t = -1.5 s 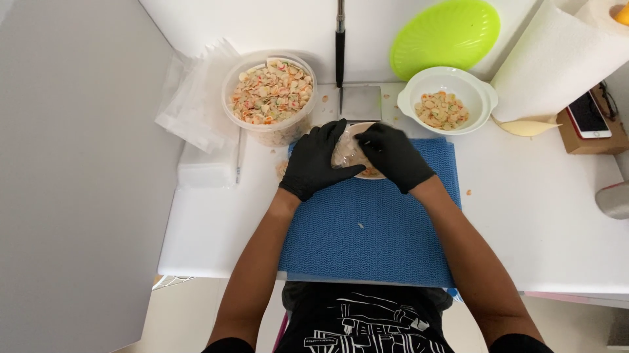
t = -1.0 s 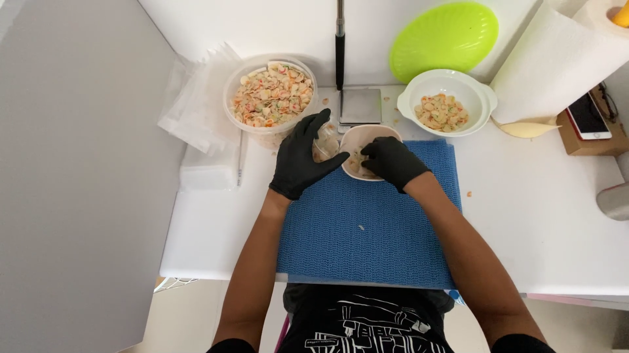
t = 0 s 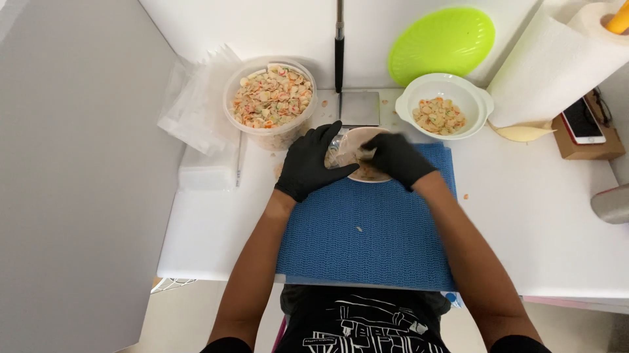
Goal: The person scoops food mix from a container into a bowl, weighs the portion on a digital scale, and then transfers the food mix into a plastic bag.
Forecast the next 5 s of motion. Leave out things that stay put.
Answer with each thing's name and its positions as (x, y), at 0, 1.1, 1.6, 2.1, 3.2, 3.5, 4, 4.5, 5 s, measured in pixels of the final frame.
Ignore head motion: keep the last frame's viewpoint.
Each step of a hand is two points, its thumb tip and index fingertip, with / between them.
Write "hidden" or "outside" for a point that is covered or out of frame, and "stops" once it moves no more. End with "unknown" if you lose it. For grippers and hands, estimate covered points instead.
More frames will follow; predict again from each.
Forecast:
clear plastic zip bag: (336, 152) (340, 154) (308, 137) (333, 153) stops
left hand: (356, 170)/(341, 121) (359, 172)/(345, 121) (329, 145)/(308, 105) (354, 167)/(337, 121) stops
right hand: (358, 161)/(357, 147) (348, 154)/(348, 148) (355, 171)/(356, 159) (359, 139)/(363, 133) (363, 166)/(365, 157) (373, 152)/(371, 145) (351, 143)/(353, 136) (352, 166)/(354, 152) (371, 155)/(369, 149)

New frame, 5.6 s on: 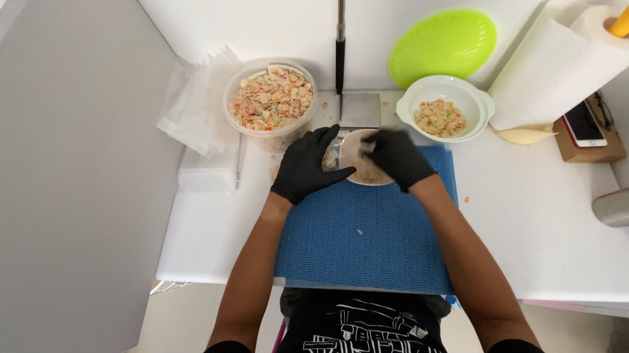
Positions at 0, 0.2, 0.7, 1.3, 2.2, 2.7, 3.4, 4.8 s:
clear plastic zip bag: (332, 156) (331, 156) (332, 155) (320, 147) (328, 152) (331, 157) stops
left hand: (354, 172)/(340, 122) (353, 172)/(339, 122) (354, 170)/(339, 121) (341, 164)/(323, 113) (347, 169)/(332, 121) (351, 170)/(339, 123) stops
right hand: (360, 152)/(362, 140) (356, 169)/(357, 159) (371, 150)/(369, 145) (360, 172)/(360, 163) (360, 170)/(358, 159) (359, 164)/(359, 159) (356, 171)/(356, 158) (346, 151)/(353, 144)

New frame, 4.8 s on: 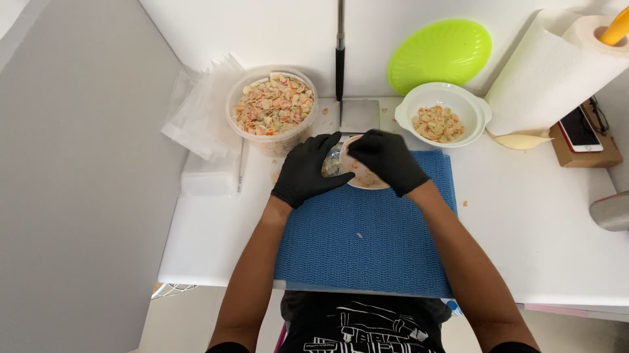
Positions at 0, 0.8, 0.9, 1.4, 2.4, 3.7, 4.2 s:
clear plastic zip bag: (332, 162) (336, 162) (337, 162) (336, 161) (331, 158) (339, 161) (295, 150)
left hand: (352, 177)/(341, 131) (355, 178)/(341, 129) (356, 179)/(342, 129) (355, 175)/(342, 130) (350, 174)/(338, 127) (356, 179)/(343, 130) (318, 162)/(286, 117)
right hand: (346, 155)/(353, 148) (370, 155)/(370, 150) (364, 146)/(365, 137) (359, 175)/(359, 165) (361, 141)/(365, 134) (352, 153)/(350, 142) (396, 160)/(403, 146)

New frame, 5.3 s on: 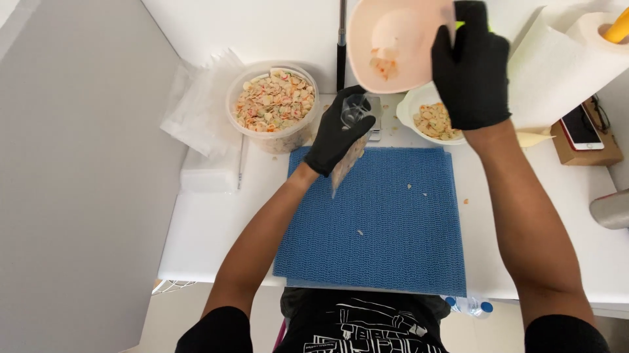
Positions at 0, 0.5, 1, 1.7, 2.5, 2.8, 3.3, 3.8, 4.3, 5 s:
pink plastic bowl: (400, 41) (368, 58) (410, 46) (358, 106) (362, 101) stops
clear plastic zip bag: (350, 149) (350, 145) (338, 145) (306, 163) (304, 162) (304, 161) (304, 161) (305, 162) (308, 163) (353, 170)
left hand: (372, 119)/(364, 91) (355, 107)/(355, 84) (326, 104)/(340, 87) (290, 155)/(300, 111) (289, 154)/(300, 112) (293, 153)/(298, 114) (289, 158)/(298, 112) (291, 157)/(298, 111) (296, 164)/(303, 116) (350, 131)/(335, 112)
right hand: (446, 29)/(449, 22) (410, 50)/(420, 55) (444, 47)/(452, 51) (380, 111)/(383, 96) (374, 96)/(392, 87) (338, 153)/(340, 137) (339, 154)/(342, 136) (340, 155)/(341, 133) (338, 154)/(342, 137) (379, 144)/(385, 141)

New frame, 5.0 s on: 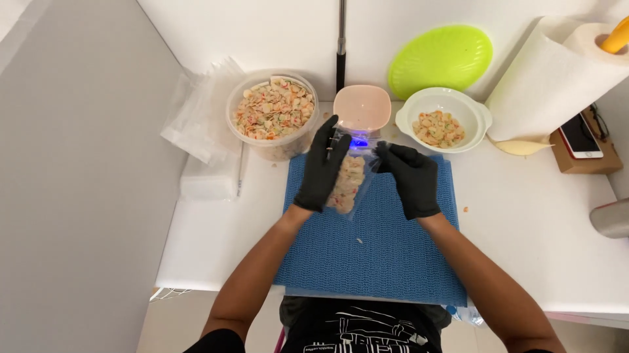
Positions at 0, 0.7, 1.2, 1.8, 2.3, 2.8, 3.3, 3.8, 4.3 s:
clear plastic zip bag: (351, 174) (350, 174) (351, 175) (350, 177) (350, 181) (355, 180) (421, 197) (505, 218) (500, 210)
left hand: (348, 135)/(334, 116) (348, 132)/(342, 133) (349, 136)/(342, 138) (357, 144)/(353, 142) (356, 152)/(353, 146) (355, 160)/(352, 150) (329, 138)/(341, 128) (318, 132)/(332, 124) (254, 102)/(255, 100)
right hand: (377, 148)/(383, 145) (376, 146)/(383, 148) (375, 146)/(381, 151) (367, 153)/(376, 145) (369, 156)/(375, 149) (386, 161)/(388, 157) (453, 164)/(448, 158) (500, 177)/(506, 182) (488, 168)/(509, 167)

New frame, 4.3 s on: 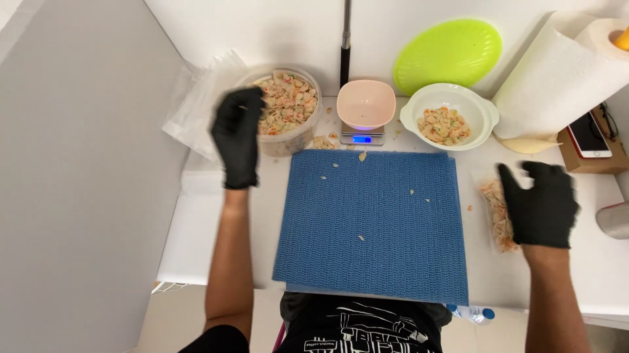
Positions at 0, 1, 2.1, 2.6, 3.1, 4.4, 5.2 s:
handful of dried food mix: hidden hidden (279, 87) (279, 86) (310, 67) (365, 111) (365, 111)
left hand: (258, 97)/(259, 95) (308, 118)/(295, 85) (292, 100)/(286, 82) (290, 100)/(285, 81) (312, 82)/(316, 67) (371, 90)/(371, 77) (310, 112)/(299, 85)
right hand: (495, 168)/(516, 168) (295, 221)/(313, 221) stops

